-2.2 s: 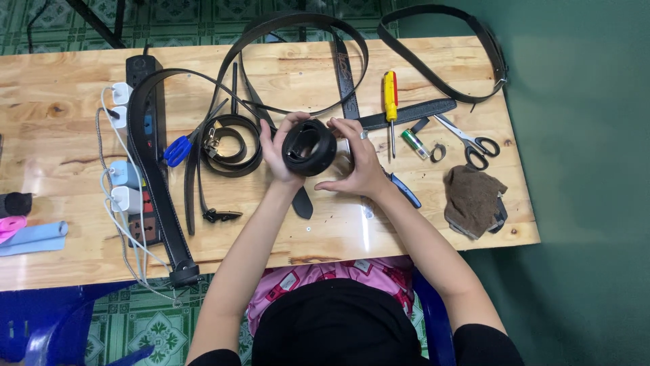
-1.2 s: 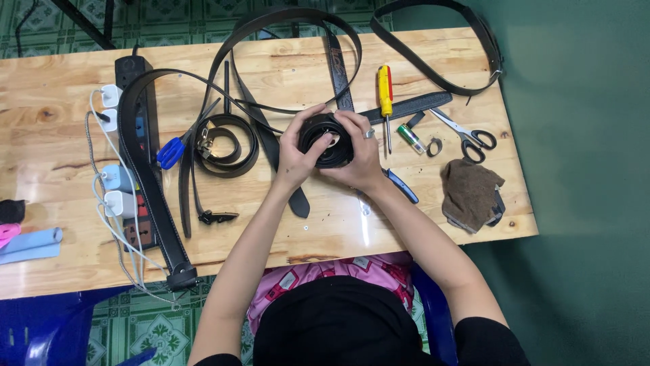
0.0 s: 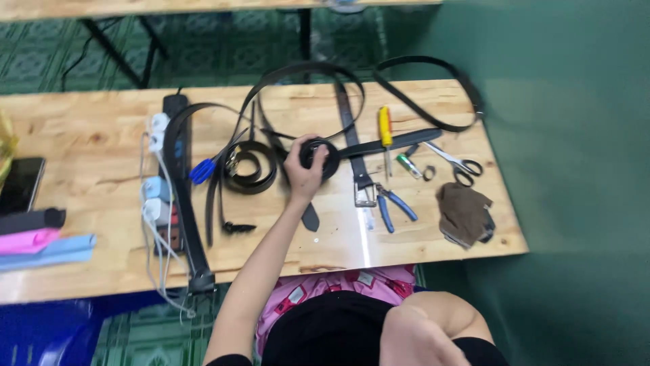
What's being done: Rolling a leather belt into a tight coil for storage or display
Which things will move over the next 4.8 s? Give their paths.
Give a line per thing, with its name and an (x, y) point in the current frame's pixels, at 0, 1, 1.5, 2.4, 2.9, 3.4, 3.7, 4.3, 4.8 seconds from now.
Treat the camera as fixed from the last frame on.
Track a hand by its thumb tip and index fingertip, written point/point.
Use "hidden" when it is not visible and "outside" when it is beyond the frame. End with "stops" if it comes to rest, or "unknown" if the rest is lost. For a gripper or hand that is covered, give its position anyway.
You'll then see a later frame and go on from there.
black leather belt with double row of holes: (318, 159) (313, 164) (320, 168) (342, 152) (343, 151) (318, 133) (310, 133) (354, 151) (356, 169)
left hand: (322, 145)/(314, 135) (315, 152)/(310, 146) (315, 153)/(317, 146) (326, 155)/(325, 135) (326, 152)/(326, 141) (305, 144)/(310, 135) (308, 143)/(316, 143) (342, 162)/(342, 160) (343, 164)/(340, 150)
right hand: (340, 291)/(413, 216) outside (355, 166)/(356, 140) (355, 154)/(366, 138) (360, 153)/(373, 140) (346, 165)/(359, 143) (339, 172)/(345, 152) (362, 158)/(362, 150) (373, 153)/(363, 157)

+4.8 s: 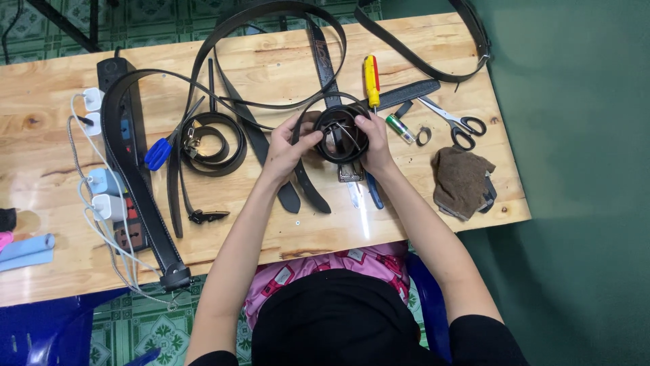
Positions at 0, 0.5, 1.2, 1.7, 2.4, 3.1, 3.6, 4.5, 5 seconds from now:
black leather belt with double row of holes: (338, 135) (319, 105) (329, 121) (318, 111) (328, 113) (324, 111) (322, 118) (324, 152) (295, 221)
left hand: (322, 131)/(318, 113) (312, 123)/(304, 109) (323, 138)/(307, 106) (317, 136)/(301, 118) (317, 133)/(304, 113) (304, 123)/(293, 104) (308, 121)/(298, 109) (327, 176)/(300, 147) (296, 231)/(275, 204)
right hand: (357, 115)/(346, 120) (344, 125)/(342, 108) (346, 116)/(349, 110) (328, 133)/(335, 117) (339, 119)/(345, 120) (338, 124)/(344, 112) (341, 121)/(347, 115) (350, 119)/(347, 117) (306, 212)/(310, 175)

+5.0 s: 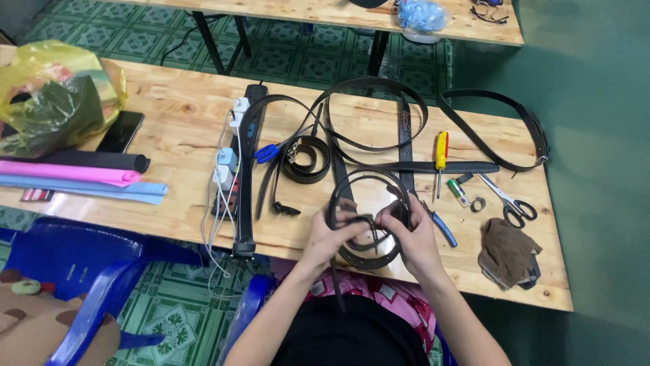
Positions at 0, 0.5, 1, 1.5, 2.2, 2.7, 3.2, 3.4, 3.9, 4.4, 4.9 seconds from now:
black leather belt with double row of holes: (369, 221) (375, 212) (378, 204) (374, 205) (373, 207) (376, 207) (380, 208) (379, 209) (380, 207) (380, 210) (381, 213)
left hand: (370, 226)/(356, 205) (362, 213)/(354, 186) (373, 209)/(363, 187) (375, 210)/(362, 187) (372, 209)/(358, 186) (363, 207)/(354, 184) (375, 226)/(369, 194) (377, 225)/(367, 195) (374, 215)/(364, 189) (381, 223)/(365, 191) (369, 230)/(369, 208)
right hand: (380, 216)/(389, 191) (381, 233)/(393, 205) (385, 219)/(400, 202) (381, 221)/(401, 209) (384, 214)/(401, 209) (379, 221)/(400, 206) (391, 216)/(404, 199) (388, 217)/(400, 199) (392, 211)/(399, 196) (389, 215)/(396, 197) (395, 225)/(402, 197)

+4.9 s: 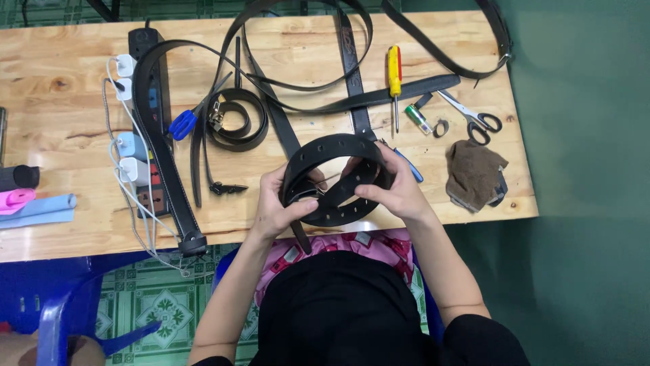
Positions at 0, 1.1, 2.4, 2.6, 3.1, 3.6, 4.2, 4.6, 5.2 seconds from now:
black leather belt with double row of holes: (332, 181) (337, 178) (359, 84) (367, 89) (355, 90) (345, 92) (364, 100) stops
left hand: (321, 206)/(317, 176) (317, 171)/(324, 167) (347, 57)/(331, 45) (337, 62)/(342, 50) (369, 118)/(349, 78) (337, 110)/(333, 84) (353, 126)/(359, 88) (351, 113)/(361, 86) (336, 92)/(336, 84)
right hand: (351, 192)/(353, 154) (341, 176)/(343, 150) (383, 82)/(385, 78) (380, 84)/(383, 79) (352, 96)/(358, 91) (384, 85)/(410, 54) (378, 92)/(363, 89) (385, 93)/(373, 73) (367, 105)/(378, 84)

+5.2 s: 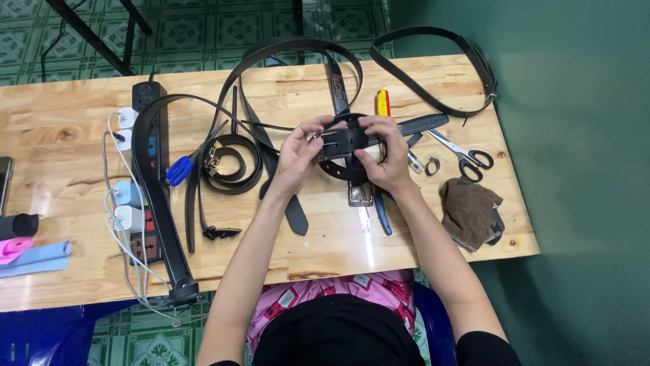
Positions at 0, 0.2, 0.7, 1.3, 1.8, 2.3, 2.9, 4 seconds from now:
black leather belt with double row of holes: (346, 147) (345, 148) (348, 149) (346, 147) (343, 146) (326, 148) (317, 156) (336, 151)
left hand: (322, 137)/(322, 129) (318, 135)/(316, 114) (320, 135)/(319, 119) (343, 152)/(343, 129) (322, 140)/(325, 118) (296, 131)/(311, 117) (276, 116)/(276, 97) (328, 148)/(330, 150)
right hand: (352, 150)/(362, 129) (346, 149)/(350, 124) (332, 167)/(341, 149) (332, 162)/(345, 147) (335, 158)/(346, 137) (329, 158)/(334, 137) (329, 162)/(331, 170) (340, 160)/(352, 156)

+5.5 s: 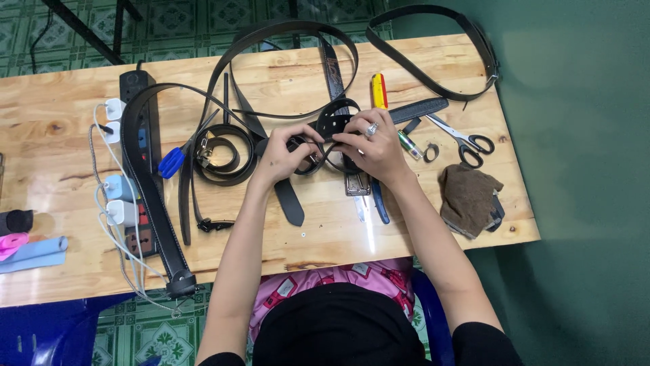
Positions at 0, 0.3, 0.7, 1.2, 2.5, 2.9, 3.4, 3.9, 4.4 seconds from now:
left hand: (315, 149)/(323, 143) (317, 154)/(322, 152) (317, 156)/(321, 158) (318, 152)/(318, 157) (322, 165)/(314, 154) (318, 165)/(311, 155) (309, 163)/(305, 154) (303, 160)/(302, 154) (300, 165)/(309, 153)
right hand: (333, 141)/(336, 138) (331, 144)/(332, 143) (328, 147)/(326, 145) (329, 145)/(329, 144) (325, 145)/(319, 139) (323, 154)/(320, 151) (302, 179)/(312, 150) (296, 180)/(307, 148) (295, 182)/(303, 150)

